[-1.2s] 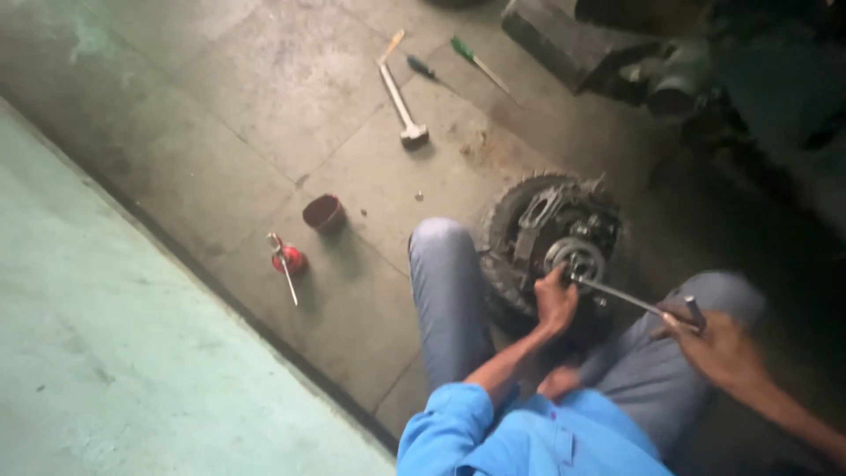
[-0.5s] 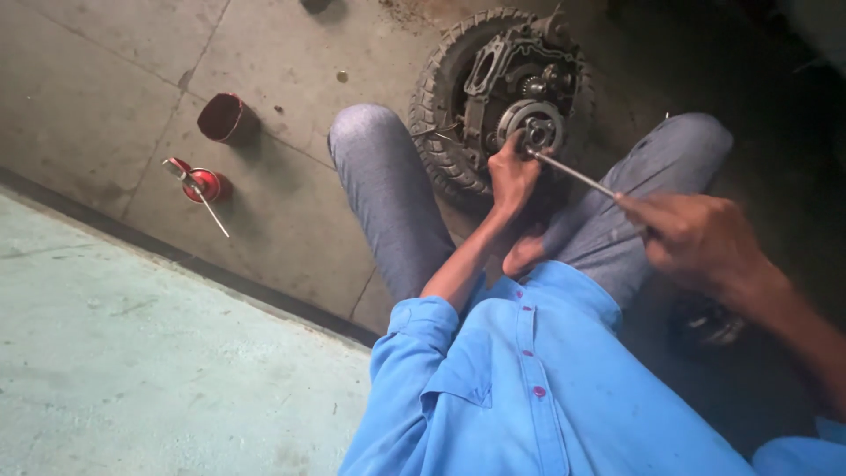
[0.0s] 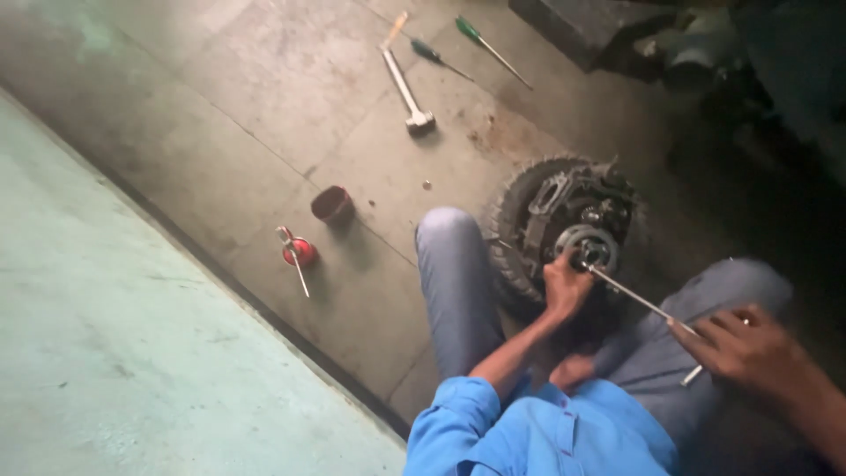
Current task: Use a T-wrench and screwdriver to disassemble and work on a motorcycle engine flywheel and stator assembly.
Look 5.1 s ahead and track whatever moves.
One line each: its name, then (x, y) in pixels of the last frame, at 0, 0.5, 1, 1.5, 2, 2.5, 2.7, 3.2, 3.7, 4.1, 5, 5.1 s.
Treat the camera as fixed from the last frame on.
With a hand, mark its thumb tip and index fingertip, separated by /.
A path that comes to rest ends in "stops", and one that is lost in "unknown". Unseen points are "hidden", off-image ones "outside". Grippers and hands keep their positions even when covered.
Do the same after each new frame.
long steel T-handle socket wrench: (648, 304) (626, 289) (630, 282) (649, 280) (631, 284) (730, 290) (728, 240) (770, 201) (739, 214) (703, 222) (763, 281) (733, 283)
left hand: (597, 266)/(581, 247) (579, 272)/(577, 250) (573, 268)/(575, 248) (569, 259)/(570, 238) (565, 257)/(566, 238) (566, 253)/(562, 235) (558, 249)/(557, 229) (392, 389)/(383, 372) (351, 354)/(340, 339) (343, 303)/(334, 291) (368, 217)/(358, 211) (476, 235)/(460, 218)
right hand: (710, 350)/(667, 317) (668, 328)/(634, 289) (652, 292)/(644, 278) (693, 292)/(712, 251) (665, 313)/(654, 292) (845, 299)/(823, 294) outside/(823, 300) outside/(804, 254) (833, 273)/(780, 261) (786, 297)/(742, 283) outside/(819, 354) (800, 383)/(777, 361)

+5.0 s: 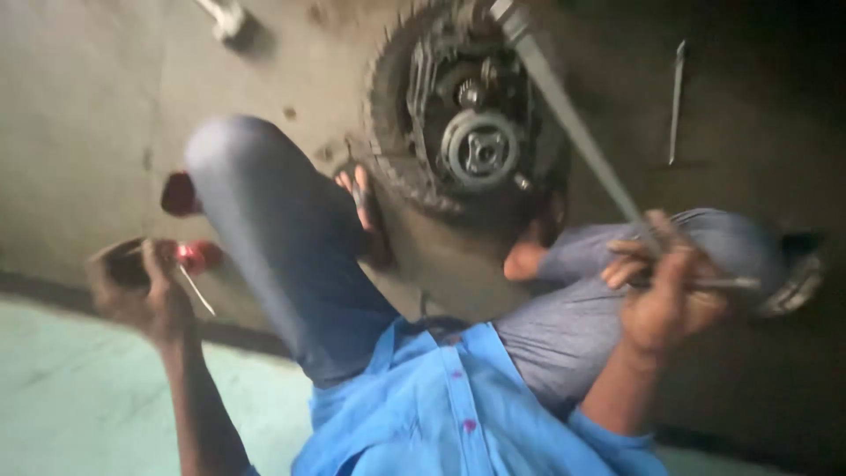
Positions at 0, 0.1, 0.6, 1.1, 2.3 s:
long steel T-handle socket wrench: (586, 145) (553, 161) (528, 254) (539, 243) (573, 190)
left hand: (169, 231)/(158, 227) (218, 236)/(195, 222) (498, 194)/(509, 185) (507, 198)/(517, 193) (475, 196)/(474, 184)
right hand: (689, 245)/(660, 214) (634, 259)/(618, 236) (567, 319)/(563, 292) (586, 295)/(583, 274) (654, 224)/(637, 203)

